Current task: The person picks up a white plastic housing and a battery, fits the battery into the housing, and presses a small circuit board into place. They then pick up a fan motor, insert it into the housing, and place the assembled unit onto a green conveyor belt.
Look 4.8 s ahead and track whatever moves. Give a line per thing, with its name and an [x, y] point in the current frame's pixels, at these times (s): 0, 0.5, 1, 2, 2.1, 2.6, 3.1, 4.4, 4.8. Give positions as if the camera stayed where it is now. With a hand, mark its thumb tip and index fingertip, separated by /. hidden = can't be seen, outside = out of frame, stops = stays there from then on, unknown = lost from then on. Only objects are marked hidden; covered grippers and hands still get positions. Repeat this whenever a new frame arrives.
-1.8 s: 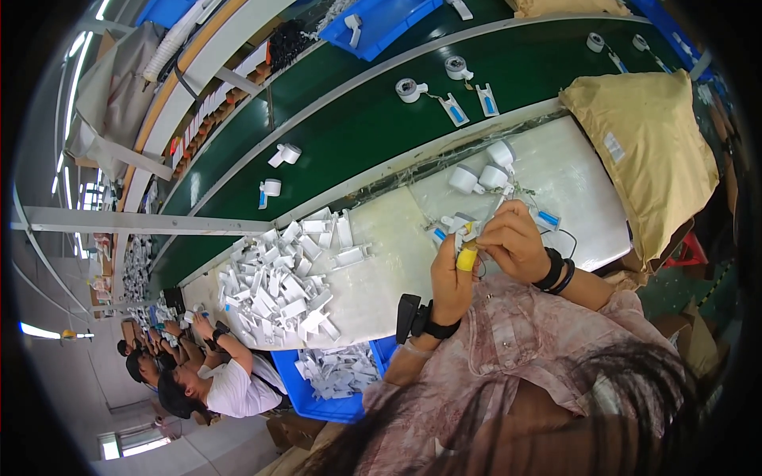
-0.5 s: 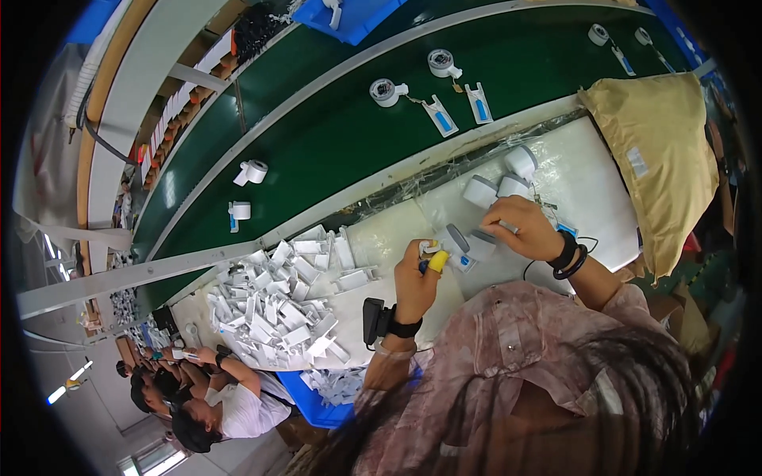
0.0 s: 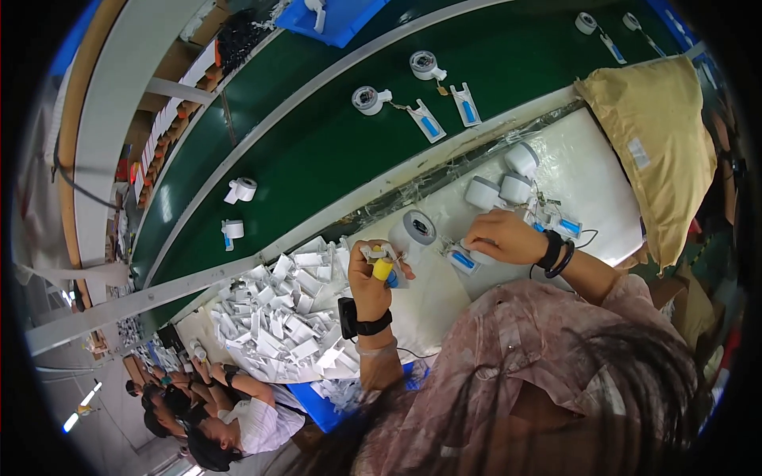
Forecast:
white fan head with wired battery housing: [411, 234] [436, 242] [452, 240] [388, 259] [384, 260] [349, 252] [326, 226] [232, 261] [232, 261]
white fan head with wired battery housing: [371, 101] [371, 101] [371, 101] [371, 101] [371, 101] [371, 101] [371, 101] [377, 298] [418, 325]
left hand: [386, 253]/[382, 250] [402, 263]/[392, 255] [412, 266]/[402, 256] [393, 272]/[387, 265] [392, 269]/[384, 266] [375, 258]/[368, 254] [349, 232]/[343, 229] [396, 275]/[398, 242] [418, 302]/[421, 284]
right hand: [474, 248]/[472, 244] [460, 266]/[448, 229] [457, 263]/[443, 218] [434, 261]/[409, 224] [432, 259]/[409, 223] [414, 247]/[389, 211] [384, 224]/[364, 189] [390, 271]/[395, 267] [443, 301]/[445, 305]

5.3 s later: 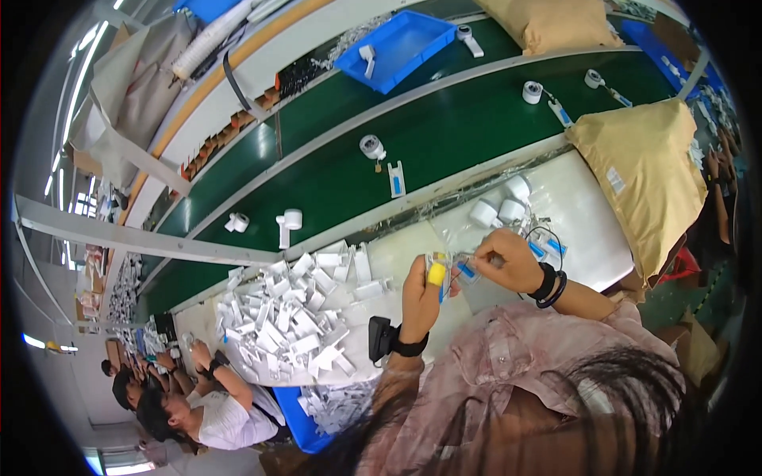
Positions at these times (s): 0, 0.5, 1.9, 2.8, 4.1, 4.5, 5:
white fan head with wired battery housing: [445, 269] [449, 271] [456, 275] [436, 256] [360, 154] stops
white fan head with wired battery housing: [373, 149] [373, 149] [373, 149] [373, 149] [328, 179] [430, 233] [456, 260]
left hand: [441, 266]/[443, 259] [454, 288]/[452, 266] [459, 285]/[461, 270] [422, 250]/[422, 238] [350, 208]/[342, 203] [424, 269]/[431, 255] [438, 278]/[433, 254]
right hand: [476, 263]/[482, 257] [474, 280]/[471, 273] [475, 283]/[470, 277] [463, 278]/[458, 263] [455, 278]/[450, 273] [449, 251]/[440, 233] [485, 292]/[481, 288]

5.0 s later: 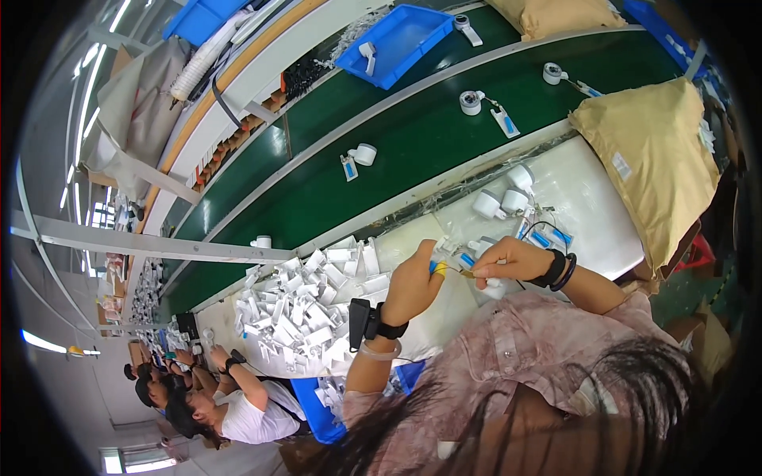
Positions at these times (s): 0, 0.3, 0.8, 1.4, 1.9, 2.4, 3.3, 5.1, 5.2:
white fan head with wired battery housing: [444, 256] [455, 255] [461, 228] [456, 220] [457, 223] [459, 220] [467, 222] [316, 174] [316, 174]
white fan head with wired battery housing: [472, 104] [472, 104] [472, 104] [472, 104] [472, 104] [472, 104] [472, 104] [431, 155] [436, 161]
left hand: [439, 270]/[433, 247] [463, 267]/[453, 246] [466, 256]/[469, 236] [472, 261]/[474, 240] [472, 263]/[474, 242] [473, 258]/[474, 241] [479, 261]/[476, 245] [412, 237]/[394, 222] [412, 235]/[389, 218]
right hand: [483, 284]/[480, 280] [486, 264]/[492, 257] [487, 248]/[487, 242] [485, 252]/[482, 245] [485, 259]/[482, 250] [487, 257]/[483, 248] [487, 258]/[484, 253] [439, 156]/[440, 149] [441, 161]/[442, 154]

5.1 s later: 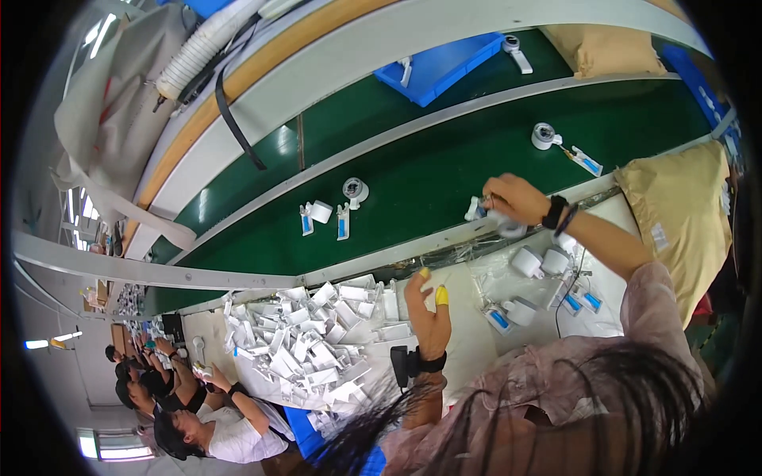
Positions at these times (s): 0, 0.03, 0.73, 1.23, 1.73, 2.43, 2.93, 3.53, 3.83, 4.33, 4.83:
white fan head with wired battery housing: [494, 215] [503, 228] [517, 350] [523, 358] [535, 366] [536, 369] [540, 364] [540, 359] [533, 355] [477, 288] [392, 207]
white fan head with wired battery housing: [545, 137] [545, 137] [545, 137] [545, 137] [545, 137] [545, 137] [545, 137] [545, 137] [545, 137] [545, 137] [469, 159]
left hand: [446, 293]/[428, 274] [449, 292]/[426, 271] [482, 316]/[481, 299] [499, 328]/[499, 304] [510, 346]/[511, 312] [513, 347]/[516, 318] [517, 343]/[513, 315] [512, 340]/[515, 320] [503, 332]/[512, 315] [440, 273]/[455, 264] [370, 214]/[355, 206]
right hand: [488, 203]/[491, 196] [492, 212]/[495, 204] [517, 316]/[515, 304] [532, 327]/[532, 319] [532, 339]/[530, 340] [530, 338]/[530, 339] [534, 340]/[533, 340] [533, 346]/[532, 344] [525, 339]/[525, 335] [553, 264]/[552, 259] [502, 184]/[495, 181]

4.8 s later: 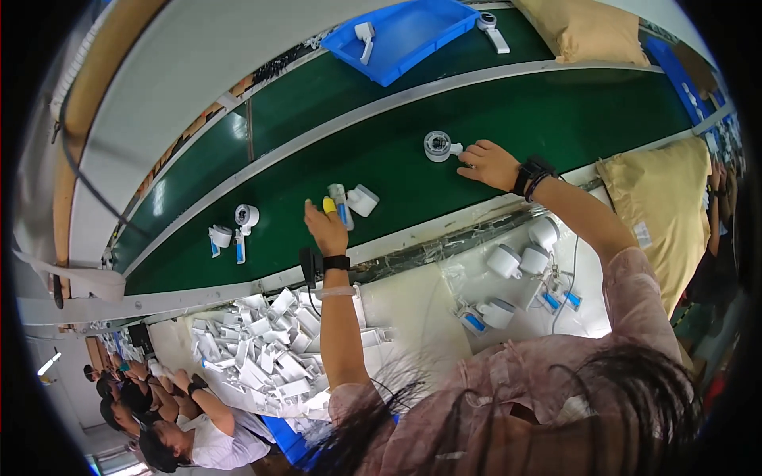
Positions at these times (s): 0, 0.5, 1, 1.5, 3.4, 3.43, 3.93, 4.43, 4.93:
white fan head with wired battery housing: [354, 202] [312, 275] stops
white fan head with wired battery housing: [441, 146] [464, 168] [513, 337] [518, 376] [535, 386] [535, 386] [478, 323] [359, 241] [359, 241]
left hand: [329, 207]/[313, 200] [380, 284]/[368, 269] [495, 311]/[473, 276] [487, 333]/[491, 311] [505, 354]/[504, 329] [505, 354]/[504, 330] [436, 293]/[442, 278] [413, 275]/[397, 258] [447, 318]/[443, 301]
right hand: [476, 173]/[468, 169] [478, 172]/[475, 168] [497, 296]/[489, 292] [528, 326]/[525, 320] [524, 354]/[524, 356] [524, 355]/[523, 357] [526, 322]/[525, 320] [492, 314]/[488, 304] [477, 313]/[472, 291]

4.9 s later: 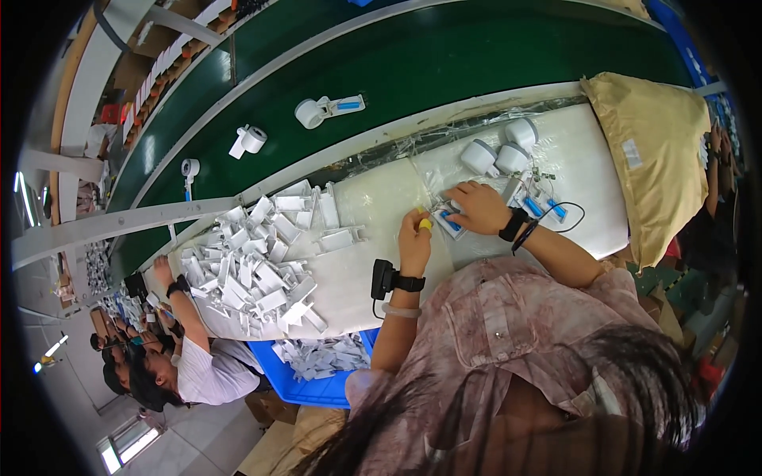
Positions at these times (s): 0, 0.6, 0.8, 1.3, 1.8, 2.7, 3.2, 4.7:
white fan head with wired battery housing: [513, 159] [513, 159] [513, 159] [513, 161] [507, 181] [589, 261] [516, 250] [518, 269]
left hand: [423, 225]/[419, 208] [431, 228]/[428, 212] [428, 232]/[424, 215] [505, 209]/[500, 191] [492, 197]/[492, 188] [554, 272]/[554, 257] [507, 261]/[497, 235] [507, 276]/[513, 241]
right hand: [454, 218]/[447, 194] [461, 213]/[453, 199] [512, 194]/[507, 181] [522, 176]/[509, 170] [509, 175]/[496, 172] [575, 238]/[564, 254] [534, 272]/[537, 265] [529, 270]/[533, 275]

